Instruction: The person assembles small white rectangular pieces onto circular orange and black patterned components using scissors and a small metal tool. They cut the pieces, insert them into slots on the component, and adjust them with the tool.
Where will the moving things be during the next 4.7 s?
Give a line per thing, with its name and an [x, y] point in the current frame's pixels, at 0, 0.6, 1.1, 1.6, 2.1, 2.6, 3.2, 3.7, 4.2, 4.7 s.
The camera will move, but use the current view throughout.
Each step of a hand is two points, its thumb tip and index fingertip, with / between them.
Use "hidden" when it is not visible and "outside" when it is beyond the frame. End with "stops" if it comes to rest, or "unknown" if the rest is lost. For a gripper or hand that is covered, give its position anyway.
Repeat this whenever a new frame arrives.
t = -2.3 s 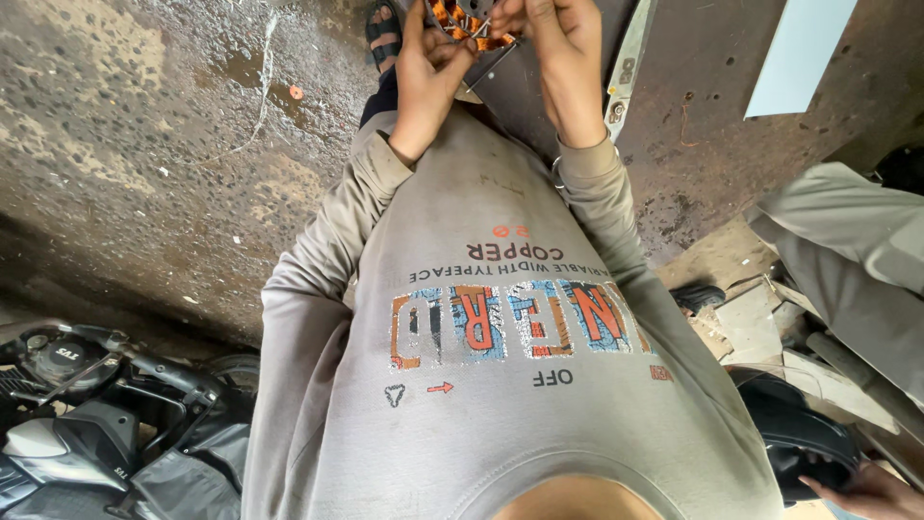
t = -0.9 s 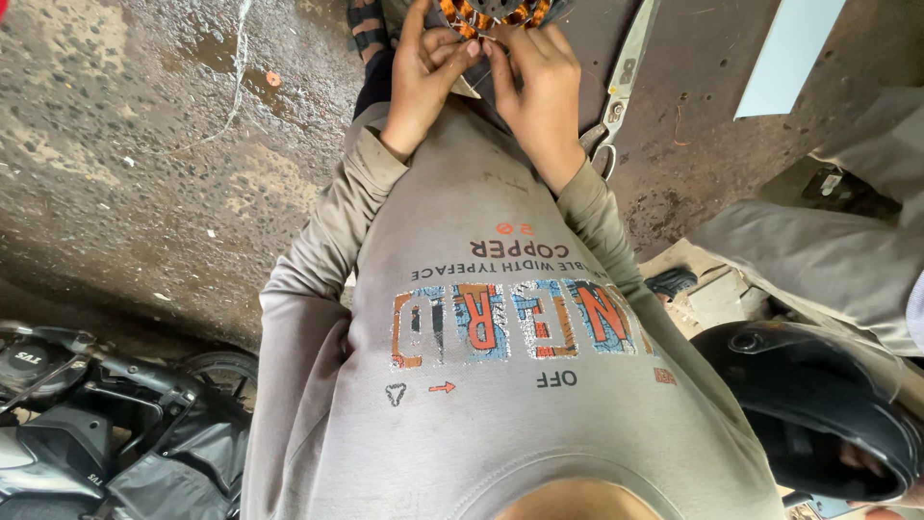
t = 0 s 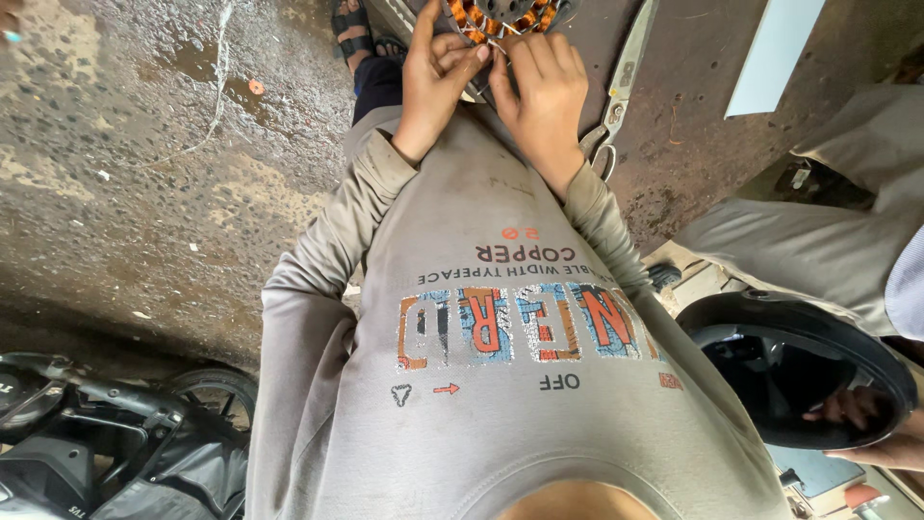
round stator with orange copper coils: [502, 7] outside outside outside outside outside outside outside outside outside
left hand: [481, 54]/outside [484, 54]/outside [485, 54]/outside [488, 51]/outside [485, 47]/outside [485, 28]/outside [488, 24]/outside [484, 25]/outside [485, 24]/outside [485, 47]/outside
right hand: [496, 58]/[503, 50] [498, 52]/[503, 43] [498, 53]/[503, 38] [508, 50]/[515, 41] [509, 48]/[514, 39] [512, 20]/[522, 16] [512, 22]/[521, 18] [525, 26]/[525, 6] [516, 24]/[525, 13] [510, 69]/[513, 53]

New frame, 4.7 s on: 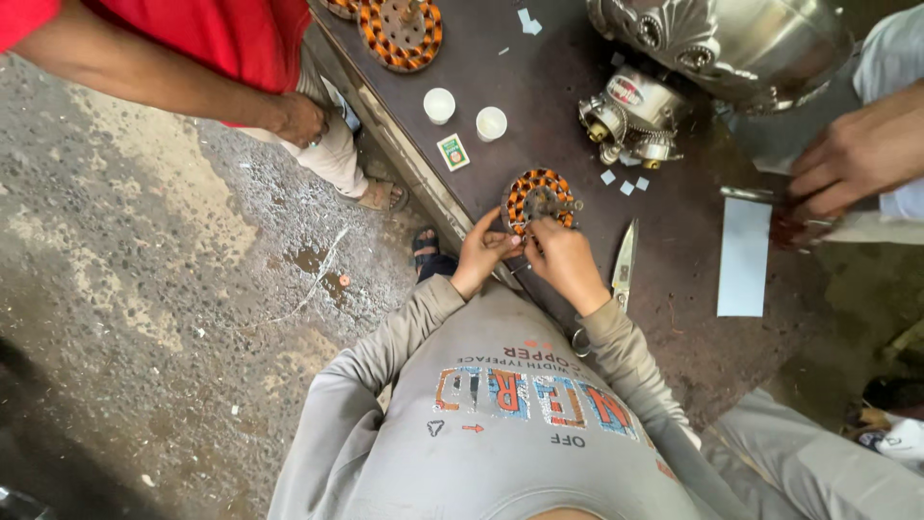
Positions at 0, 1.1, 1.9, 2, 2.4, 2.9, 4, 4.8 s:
right hand: [528, 241]/[531, 231] [527, 235]/[530, 227] [526, 214]/[530, 208] [526, 214]/[530, 209] [525, 216]/[529, 211] [522, 214]/[526, 205] [533, 200]/[537, 197] [574, 178]/[579, 188]

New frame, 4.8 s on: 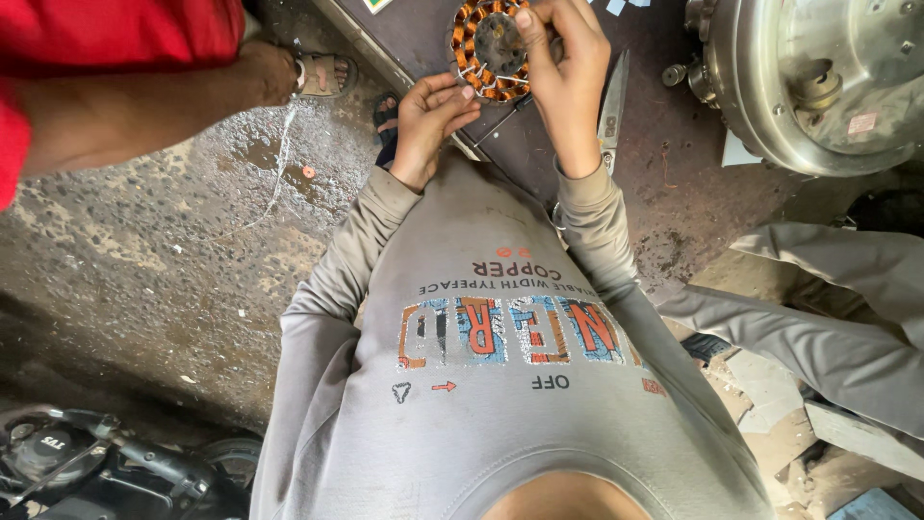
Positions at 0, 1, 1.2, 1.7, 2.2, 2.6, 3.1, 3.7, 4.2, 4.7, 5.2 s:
round stator with orange copper coils: [495, 49] [494, 65] [494, 65] [494, 65] [494, 65] [494, 65] [509, 62] [493, 68] [496, 73] [497, 66] [496, 65]
right hand: [524, 13]/[534, 27] [586, 114]/[576, 128] [596, 121]/[586, 135] [593, 141]/[588, 152] [537, 104]/[551, 80] [549, 92]/[556, 103] [539, 84]/[545, 88] [523, 93]/[527, 84] [513, 87]/[525, 86] [510, 91]/[517, 87] [507, 94]/[514, 90]

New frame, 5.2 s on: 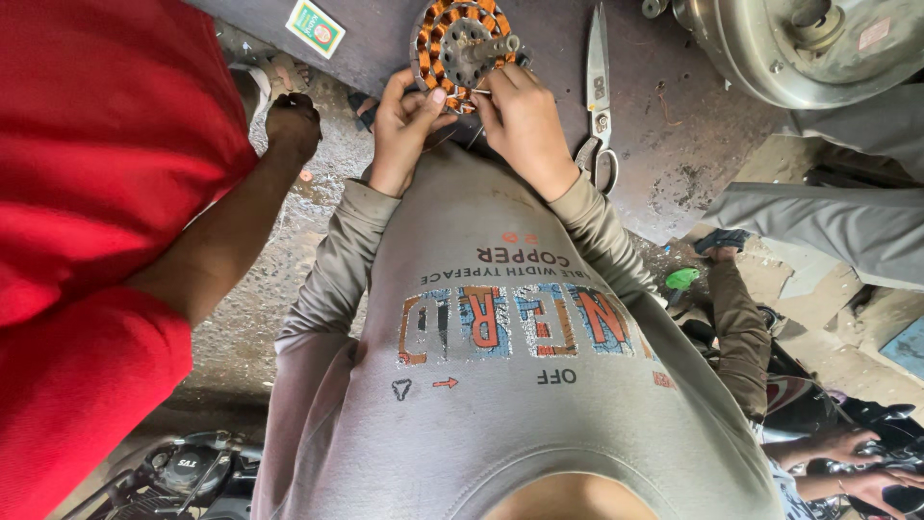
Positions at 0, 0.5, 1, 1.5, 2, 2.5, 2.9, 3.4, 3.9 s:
left hand: [439, 93]/[433, 71] [437, 86]/[435, 65] [436, 80]/[433, 56] [432, 84]/[419, 50] [432, 87]/[416, 51] [433, 85]/[413, 50] [420, 81]/[407, 53] [469, 114]/[481, 95] [473, 110]/[481, 91]
right hand: [481, 97]/[487, 92] [482, 94]/[487, 86] [505, 95]/[509, 82] [471, 85]/[478, 67] [461, 104]/[464, 93] [464, 104]/[469, 92] [471, 110]/[483, 112] [476, 120]/[478, 134] [472, 108]/[490, 120]

